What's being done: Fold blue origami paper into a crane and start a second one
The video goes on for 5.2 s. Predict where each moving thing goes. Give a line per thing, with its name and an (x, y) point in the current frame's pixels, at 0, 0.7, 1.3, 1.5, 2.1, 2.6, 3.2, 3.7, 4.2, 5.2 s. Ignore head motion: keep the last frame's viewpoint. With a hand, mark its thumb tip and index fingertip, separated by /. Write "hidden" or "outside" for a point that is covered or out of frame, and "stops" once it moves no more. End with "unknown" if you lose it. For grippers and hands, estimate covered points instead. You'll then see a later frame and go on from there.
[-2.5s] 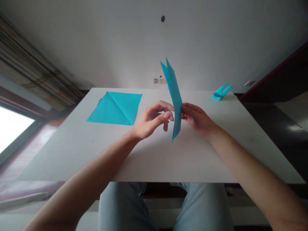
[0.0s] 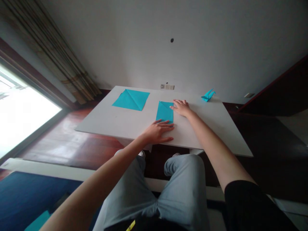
left hand: (171, 138)/(177, 132) (173, 139)/(175, 129) (173, 140)/(175, 129) (173, 140)/(175, 129) (172, 139)/(175, 129) (173, 141)/(176, 131) (174, 142)/(176, 130) (174, 141)/(174, 128) (171, 132)/(171, 122) (164, 115)/(159, 102)
right hand: (170, 109)/(171, 103) (169, 109)/(172, 99) (171, 109)/(174, 99) (173, 104)/(176, 98) (171, 111)/(172, 99) (172, 118)/(173, 103) (174, 101)/(178, 96) (174, 111)/(173, 106) (174, 113)/(174, 110) (172, 119)/(172, 107)

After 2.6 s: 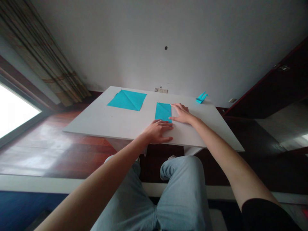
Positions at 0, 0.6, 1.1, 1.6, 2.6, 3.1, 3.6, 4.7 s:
blue origami paper folded in half: (163, 114) (163, 114) (163, 115) (161, 113) (166, 116) (168, 114) (170, 108) (172, 110)
left hand: (173, 140)/(174, 130) (173, 141)/(174, 130) (174, 140)/(172, 127) (169, 132)/(168, 122) (162, 116)/(156, 104) (164, 114)/(161, 96) (167, 109)/(162, 106) (169, 103)/(165, 103)
right hand: (169, 118)/(169, 105) (170, 103)/(174, 99) (171, 112)/(169, 108) (171, 113)/(171, 111) (169, 120)/(169, 108) (170, 120)/(172, 104) unknown

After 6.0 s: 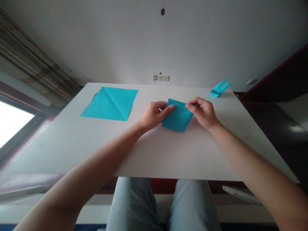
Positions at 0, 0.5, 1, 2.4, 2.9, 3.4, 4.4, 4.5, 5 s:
blue origami paper folded in half: (178, 116) (180, 118) (180, 118) (180, 118) (173, 111) (175, 111) (173, 108) (173, 108) (171, 105)
left hand: (178, 106)/(164, 115) (178, 105)/(163, 116) (180, 105)/(170, 114) (181, 103)/(173, 111) (171, 96)/(163, 104) (171, 98)/(164, 105) (172, 93)/(161, 104) (171, 93)/(161, 103) (166, 90)/(156, 101)
right hand: (184, 106)/(186, 107) (184, 108)/(189, 112) (185, 109)/(189, 110) (185, 109)/(190, 110) (184, 109)/(190, 112) (180, 109)/(183, 109) (185, 103)/(193, 113) (183, 104)/(192, 114) (177, 108)/(184, 114)

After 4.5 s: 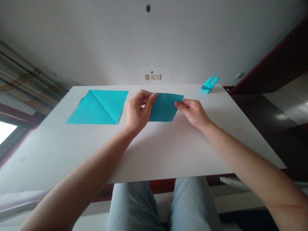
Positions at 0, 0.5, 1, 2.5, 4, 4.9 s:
blue origami paper folded in half: (164, 107) (162, 104) (158, 96) (168, 121) (164, 120) (165, 116)
left hand: (160, 92)/(151, 103) (154, 89)/(146, 101) (143, 82)/(138, 97) (164, 119)/(164, 107) (155, 113)/(155, 111) (157, 94)/(157, 109)
right hand: (174, 102)/(184, 112) (168, 107)/(176, 112) (170, 105)/(175, 112) (174, 111)/(176, 98) (169, 126)/(167, 121) (172, 110)/(175, 110)

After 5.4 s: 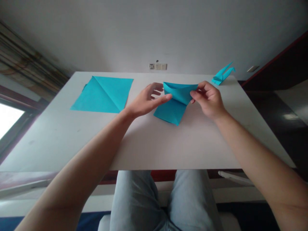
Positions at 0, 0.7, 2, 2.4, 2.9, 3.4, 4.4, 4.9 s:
blue origami paper folded in half: (175, 103) (173, 112) (174, 119) (173, 118) stops
left hand: (171, 95)/(165, 90) (170, 106)/(168, 101) (179, 142)/(182, 128) (180, 143)/(179, 126) (179, 143)/(175, 128) (178, 147)/(175, 129) (176, 152)/(178, 130) (177, 151)/(178, 131)
right hand: (188, 94)/(194, 93) (183, 99)/(186, 96) (189, 111)/(194, 106) (188, 123)/(176, 116) (183, 127)/(173, 120) (185, 123)/(171, 119) (183, 123)/(173, 108) (183, 124)/(172, 108)

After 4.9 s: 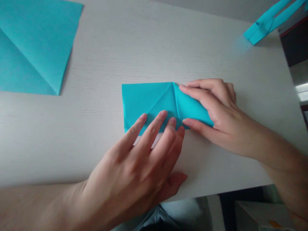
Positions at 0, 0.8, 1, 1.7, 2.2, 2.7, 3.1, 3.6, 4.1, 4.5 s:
left hand: (178, 170)/(182, 133) (186, 168)/(183, 132) (185, 168)/(182, 133) (185, 167)/(182, 133) (184, 165)/(181, 134) stops
right hand: (189, 118)/(175, 89) (184, 121)/(172, 91) (184, 122)/(170, 93) (184, 123)/(171, 94) (185, 124)/(171, 97) (188, 107)/(173, 85) (185, 109)/(169, 87) (186, 109)/(170, 87) (189, 105)/(173, 90) (205, 113)/(186, 105)

